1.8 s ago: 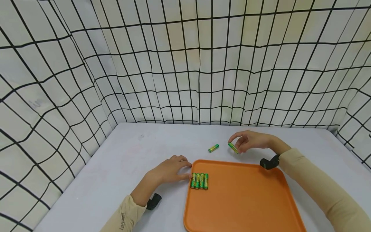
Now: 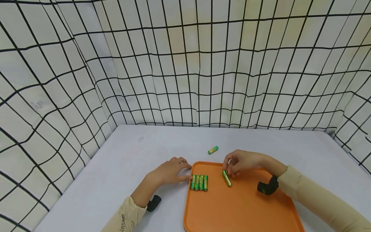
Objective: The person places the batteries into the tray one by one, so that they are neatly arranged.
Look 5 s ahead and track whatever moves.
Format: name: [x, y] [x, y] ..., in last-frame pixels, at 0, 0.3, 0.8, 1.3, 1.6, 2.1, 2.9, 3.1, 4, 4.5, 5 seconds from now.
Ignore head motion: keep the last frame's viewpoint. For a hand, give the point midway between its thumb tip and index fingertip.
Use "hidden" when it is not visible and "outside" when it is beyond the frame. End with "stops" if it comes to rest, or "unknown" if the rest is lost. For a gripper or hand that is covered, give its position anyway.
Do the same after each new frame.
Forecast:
green and yellow battery: [227, 179] [228, 192] [228, 192] [224, 191] [223, 191] [223, 191] [224, 195] [223, 193] [217, 188] [214, 183] [211, 183]
right hand: [219, 172] [220, 173] [223, 181] [220, 184] [219, 184] [217, 187] [219, 188] [219, 188] [212, 183] [209, 180] [206, 178]

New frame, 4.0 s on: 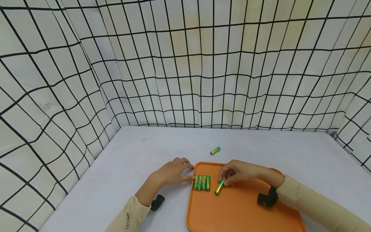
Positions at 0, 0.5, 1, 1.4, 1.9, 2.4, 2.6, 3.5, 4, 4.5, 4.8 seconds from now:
green and yellow battery: [220, 188] [216, 183] [213, 183] stops
right hand: [214, 183] [211, 179] [208, 178] [206, 178] [206, 178] [207, 177] [207, 175] [208, 157] [211, 148] stops

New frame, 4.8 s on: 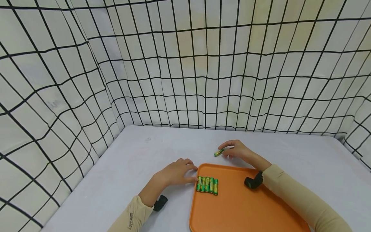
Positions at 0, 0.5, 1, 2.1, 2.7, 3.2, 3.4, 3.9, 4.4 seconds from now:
green and yellow battery: [219, 153] [220, 155] [219, 156] [220, 154] [221, 159] [222, 164] [222, 166] [223, 171] [222, 172]
right hand: [213, 151] [213, 154] [213, 156] [214, 155] [215, 160] [217, 165] [217, 167] [218, 171] [218, 172]

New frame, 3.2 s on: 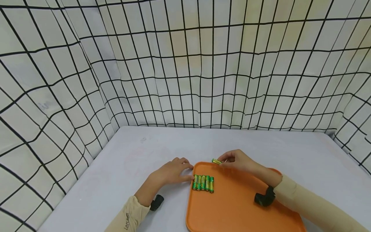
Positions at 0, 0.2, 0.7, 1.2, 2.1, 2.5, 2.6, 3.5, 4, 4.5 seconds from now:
green and yellow battery: [217, 162] [218, 164] [218, 169] [217, 170] [220, 177] [220, 179] [221, 180] [219, 181] stops
right hand: [212, 163] [212, 165] [213, 170] [213, 170] [215, 178] [215, 180] [215, 180] [213, 181] [210, 180] [209, 180]

